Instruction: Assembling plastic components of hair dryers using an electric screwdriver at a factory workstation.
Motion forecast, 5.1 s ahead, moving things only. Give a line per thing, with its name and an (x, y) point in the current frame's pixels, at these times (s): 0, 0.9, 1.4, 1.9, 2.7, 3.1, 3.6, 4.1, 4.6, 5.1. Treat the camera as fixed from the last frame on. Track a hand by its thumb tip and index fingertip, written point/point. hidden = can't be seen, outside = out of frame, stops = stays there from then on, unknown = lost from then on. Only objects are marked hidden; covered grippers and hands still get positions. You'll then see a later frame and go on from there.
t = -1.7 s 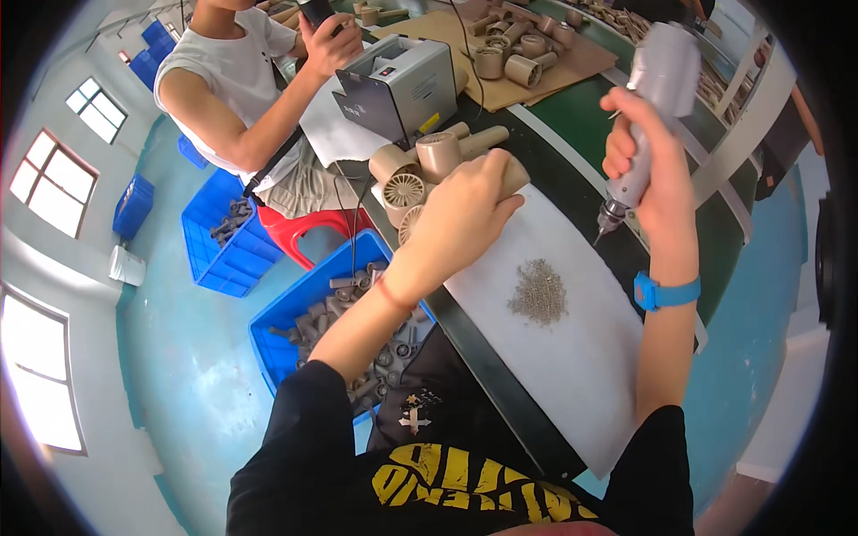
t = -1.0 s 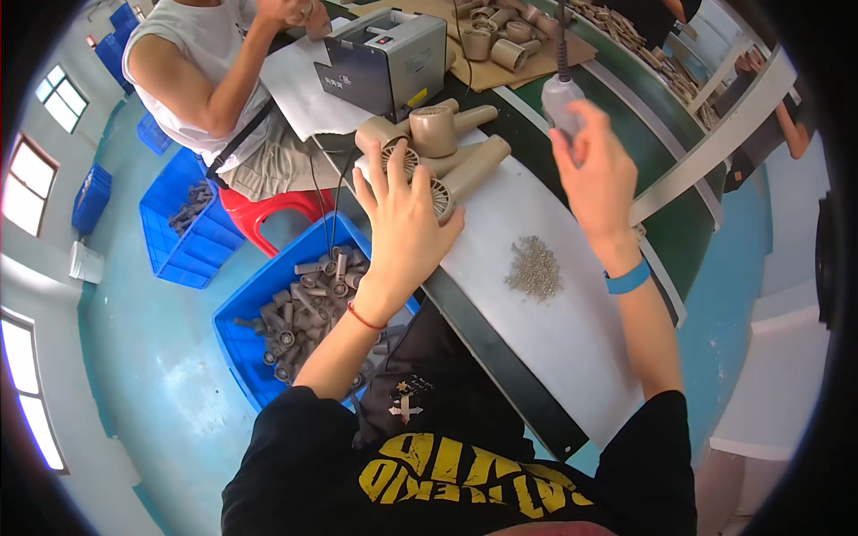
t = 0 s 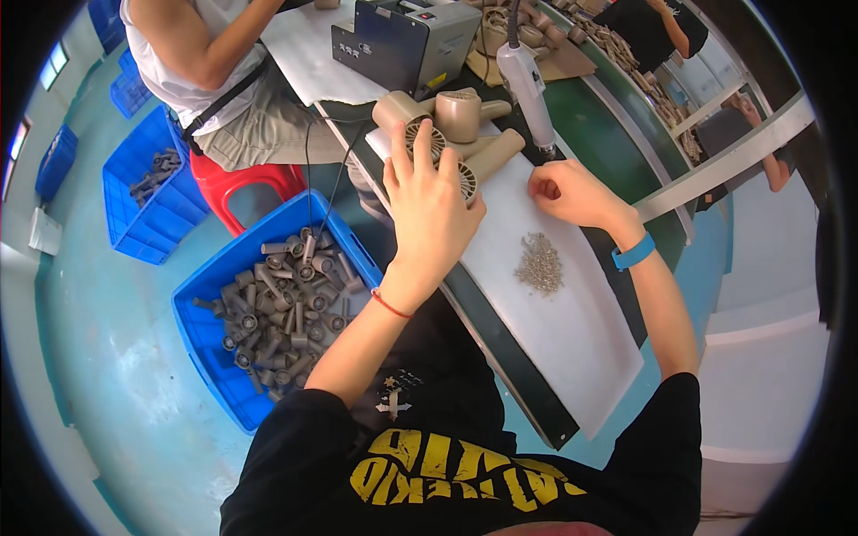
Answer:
bunch of beige hair dryer bodies: (448, 140) (448, 140) (447, 152) (428, 141) (412, 145) (439, 142) (619, 166) (546, 170) (541, 194) (544, 182)
right hand: (544, 198)/(542, 192) (504, 183)/(482, 110) (488, 169)/(469, 115) (459, 158)/(443, 105) (455, 168)/(457, 117) (475, 184)/(485, 119) (585, 186)/(608, 145) (550, 204)/(569, 156) (554, 234)/(562, 183) (550, 230)/(563, 184)

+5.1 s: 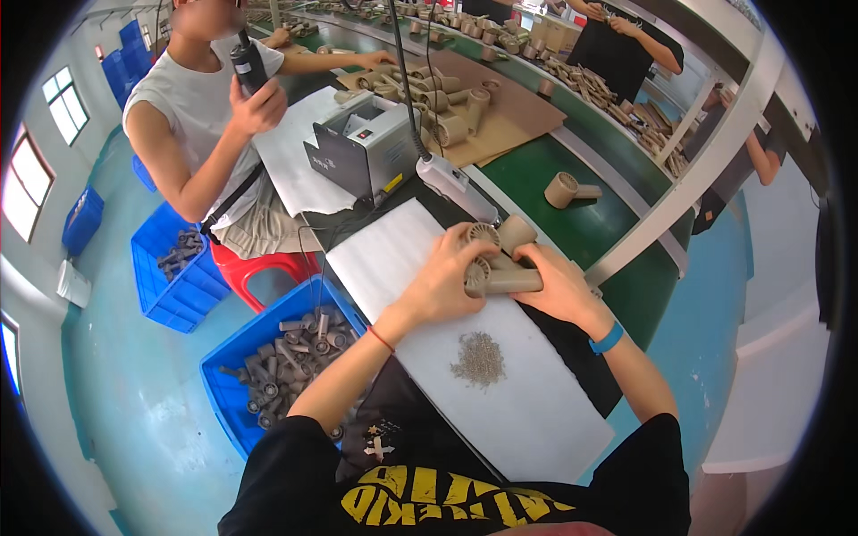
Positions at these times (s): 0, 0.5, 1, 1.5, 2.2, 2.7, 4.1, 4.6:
bunch of beige hair dryer bodies: (500, 257) (534, 241) (548, 118) (551, 110) (550, 122) (528, 138) (579, 135) (564, 145)
beige hair dryer body: (568, 190) (568, 190) (568, 190) (568, 190) (568, 190) (518, 105) (611, 69) (668, 119)
left hand: (481, 300)/(497, 252) (517, 283)/(539, 237) (550, 193)/(538, 160) (549, 235)/(549, 215) (541, 242)/(543, 219) (540, 239)/(542, 217) (565, 133)/(535, 128) (539, 134)/(519, 137)
right hand: (514, 299)/(521, 254) (532, 277)/(538, 248) (531, 131)/(531, 139) (537, 119)/(547, 124) (540, 129)/(553, 134) (541, 167)/(548, 156) (567, 164)/(559, 156) (556, 166)/(549, 156)

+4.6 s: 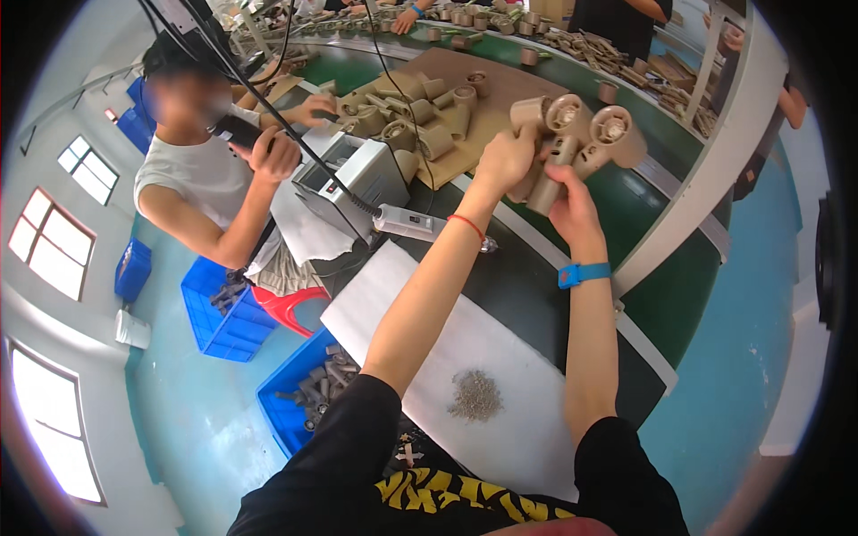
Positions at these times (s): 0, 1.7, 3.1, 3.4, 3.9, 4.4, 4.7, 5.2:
bunch of beige hair dryer bodies: (559, 138) (534, 138) (574, 345) (540, 267) (363, 65) (340, 72) (342, 54) (334, 107)
beige hair dryer body: (609, 141) (486, 133) outside (270, 516) (230, 86) hidden hidden hidden
left hand: (529, 131)/(513, 135) (496, 163)/(534, 165) (478, 377)/(457, 329) (485, 362)/(465, 317) (473, 378)/(461, 338) (473, 388)/(473, 355) (464, 377)/(465, 344) (454, 369)/(459, 337)
right hand: (549, 168)/(542, 157) (536, 169)/(534, 158) (567, 405)/(575, 359) (539, 329)/(543, 282) (368, 92)/(377, 94) (335, 93)/(347, 93) (333, 102)/(344, 103) (330, 118)/(345, 90)

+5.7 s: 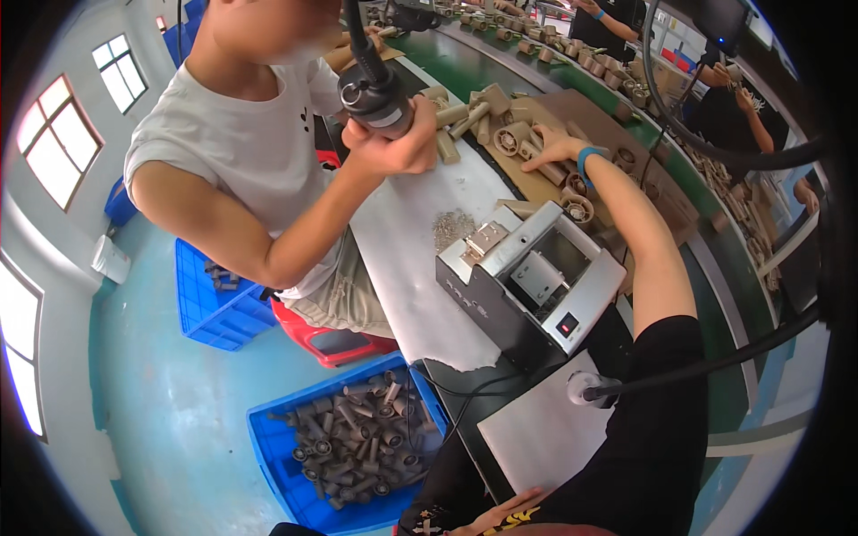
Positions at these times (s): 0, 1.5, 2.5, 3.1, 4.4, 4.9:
grey electric screwdriver: (587, 389) (587, 389) (587, 389) (589, 358) (697, 495) (698, 493)
pair of beige hair dryer bodies: hidden (578, 82) (569, 427) (590, 439) (589, 453) (589, 453)
beige hair dryer body: hidden hidden (564, 451) hidden outside outside
left hand: (537, 496)/(563, 475) (537, 510)/(557, 497) (549, 490)/(513, 454) (573, 465)/(592, 447) outside outside
right hand: (523, 165)/(533, 131) (592, 124)/(613, 96) (601, 457)/(607, 422) (570, 372)/(586, 317) (696, 454)/(698, 442) (688, 455)/(693, 445)

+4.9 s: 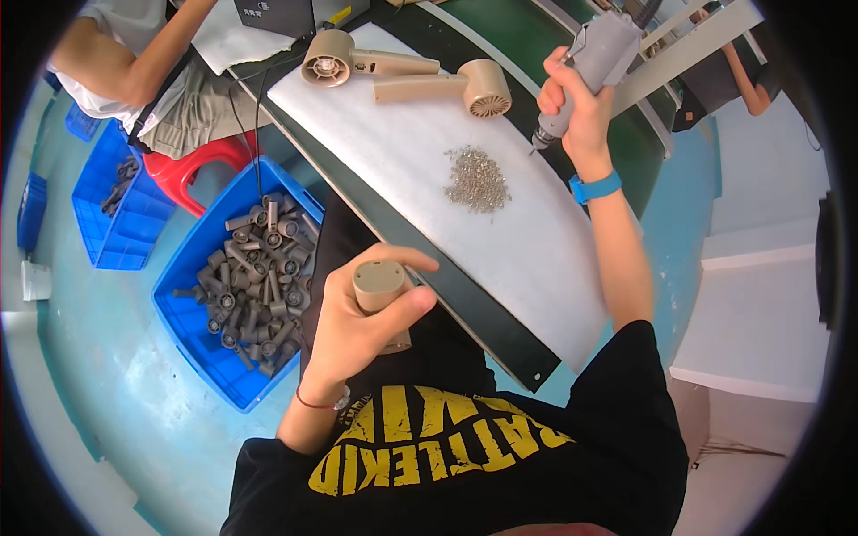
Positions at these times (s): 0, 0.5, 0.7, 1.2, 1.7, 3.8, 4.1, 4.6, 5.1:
grey electric screwdriver: (587, 70) (680, 62) hidden (675, 85) (678, 109) (628, 65) (626, 71) (640, 82) (614, 71)
beige hair dryer body: (381, 291) (398, 240) (390, 198) (393, 169) (410, 178) (463, 138) (476, 147) (481, 154) (476, 154)
left hand: (431, 297)/(427, 277) (468, 242)/(458, 197) (481, 205)/(469, 165) (487, 178)/(472, 153) (491, 198)/(479, 179) (504, 138)/(486, 134) (516, 157)/(491, 153) stops
right hand: (550, 62)/(552, 58) (650, 33)/(630, 23) (743, 35)/(722, 7) (761, 55)/(746, 37) (775, 84)/(764, 79) (739, 57)/(714, 73) (716, 48)/(701, 72) (707, 58)/(701, 78) (657, 17)/(664, 47)

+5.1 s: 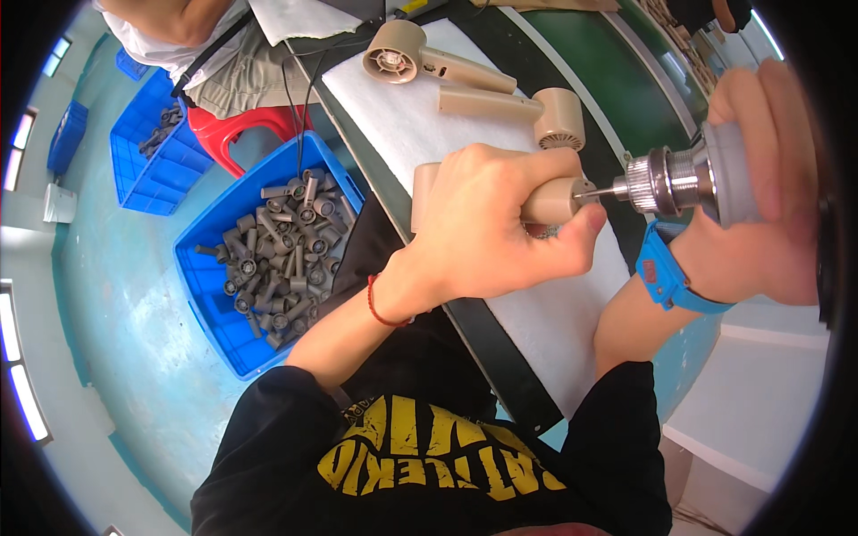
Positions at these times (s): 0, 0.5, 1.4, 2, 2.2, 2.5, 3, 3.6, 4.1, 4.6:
grey electric screwdriver: (727, 174) (724, 174) (727, 173) (628, 88) (604, 83) (644, 86) (637, 96) (705, 187) (719, 273) (682, 335)
beige hair dryer body: (546, 204) (551, 188) (446, 176) (350, 239) (380, 242) (365, 244) (409, 232) (443, 234) (428, 269) (448, 288)
left hand: (584, 225)/(560, 208) (587, 201)/(563, 192) (502, 175)/(476, 191) (401, 239)/(383, 247) (428, 248)/(414, 251) (420, 252)/(412, 247) (462, 249)/(459, 230) (499, 251)/(501, 233) (483, 292)/(456, 285) (491, 306)/(460, 299)
right hand: (781, 126)/(773, 154) (738, 127)/(743, 98) (796, 129)/(772, 118) (585, 52)/(561, 62) (558, 62)/(540, 68) (601, 53)/(570, 57) (592, 66)/(578, 73) unknown

